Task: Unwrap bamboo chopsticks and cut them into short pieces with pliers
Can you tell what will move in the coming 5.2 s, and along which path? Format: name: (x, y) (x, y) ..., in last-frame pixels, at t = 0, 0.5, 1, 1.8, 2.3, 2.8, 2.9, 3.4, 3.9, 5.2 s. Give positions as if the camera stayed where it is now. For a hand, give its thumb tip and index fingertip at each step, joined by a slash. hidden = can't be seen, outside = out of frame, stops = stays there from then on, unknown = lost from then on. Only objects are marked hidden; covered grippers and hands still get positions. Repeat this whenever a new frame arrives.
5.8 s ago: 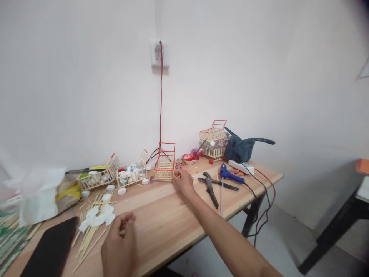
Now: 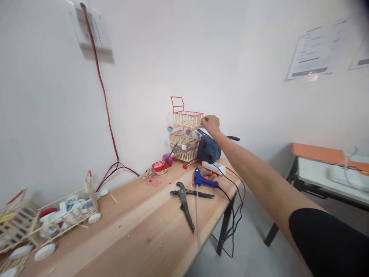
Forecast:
bamboo model cart with red trim and blue-purple wheels: (187, 119) (191, 111) (197, 104) (207, 100) (209, 101) (205, 100) (202, 100) (192, 102) (184, 108) (180, 121)
right hand: (204, 120)/(201, 121) (207, 112)/(205, 113) (215, 107)/(214, 109) (225, 102)/(225, 105) (227, 103)/(226, 107) (222, 103)/(221, 106) (219, 103)/(218, 106) (209, 103)/(207, 107) (202, 107)/(202, 112) (193, 119)/(189, 120)

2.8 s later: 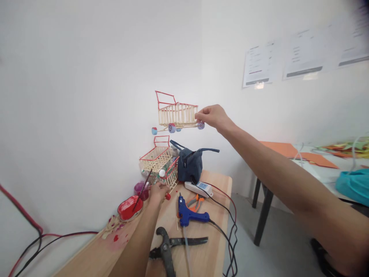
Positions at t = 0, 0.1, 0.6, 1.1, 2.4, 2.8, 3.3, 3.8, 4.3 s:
bamboo model cart with red trim and blue-purple wheels: (177, 115) (174, 114) (162, 118) (153, 125) (148, 145) (151, 143) (153, 144) (155, 144) (153, 147)
left hand: (168, 183)/(168, 185) (168, 183)/(168, 186) (171, 191)/(169, 186) (143, 201)/(145, 198) (137, 154)/(131, 154) (146, 147)/(141, 148) (154, 148)/(152, 148) (158, 150)/(154, 151) (153, 156)/(150, 155)
right hand: (198, 117)/(197, 120) (195, 117)/(193, 120) (183, 118)/(181, 122) (176, 123)/(176, 128) (166, 139)/(162, 139) (188, 145)/(183, 142) (191, 153)/(185, 151) (190, 159)/(183, 159) (187, 163)/(182, 165)

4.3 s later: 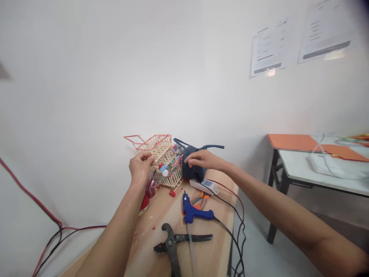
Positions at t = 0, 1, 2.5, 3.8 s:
left hand: (155, 156)/(152, 155) (154, 156)/(153, 156) (157, 159)/(156, 158) (164, 157)/(165, 155)
right hand: (189, 161)/(185, 163) (186, 154)/(183, 157) (190, 162)/(186, 164) (189, 170)/(187, 174)

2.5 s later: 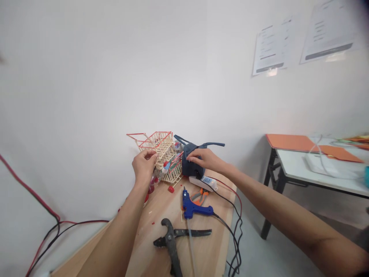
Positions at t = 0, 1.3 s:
left hand: (157, 154)/(157, 153) (164, 152)/(166, 150)
right hand: (191, 158)/(187, 160) (190, 166)/(187, 170)

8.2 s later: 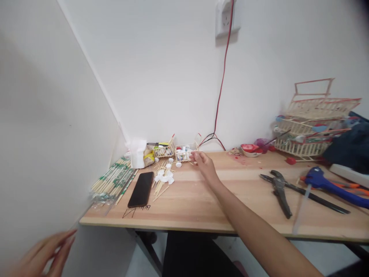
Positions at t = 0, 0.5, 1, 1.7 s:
pair of bamboo chopsticks with green-printed wrapper: hidden hidden (109, 157) (194, 173)
clear green-printed chopstick wrapper: hidden hidden (109, 157) (194, 173)
right hand: (196, 153)/(192, 154) (193, 156)/(189, 157) (193, 156)/(187, 160) (199, 150)/(189, 159)

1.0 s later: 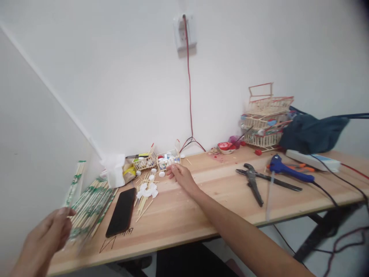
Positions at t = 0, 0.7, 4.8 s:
pair of bamboo chopsticks with green-printed wrapper: (75, 185) (175, 182) (89, 231)
clear green-printed chopstick wrapper: (75, 185) (175, 182) (169, 199)
left hand: (77, 205)/(80, 213) (174, 193)/(176, 201) (113, 206)/(107, 214)
right hand: (173, 165)/(168, 170) (177, 158)/(170, 168) (163, 171)/(159, 171)

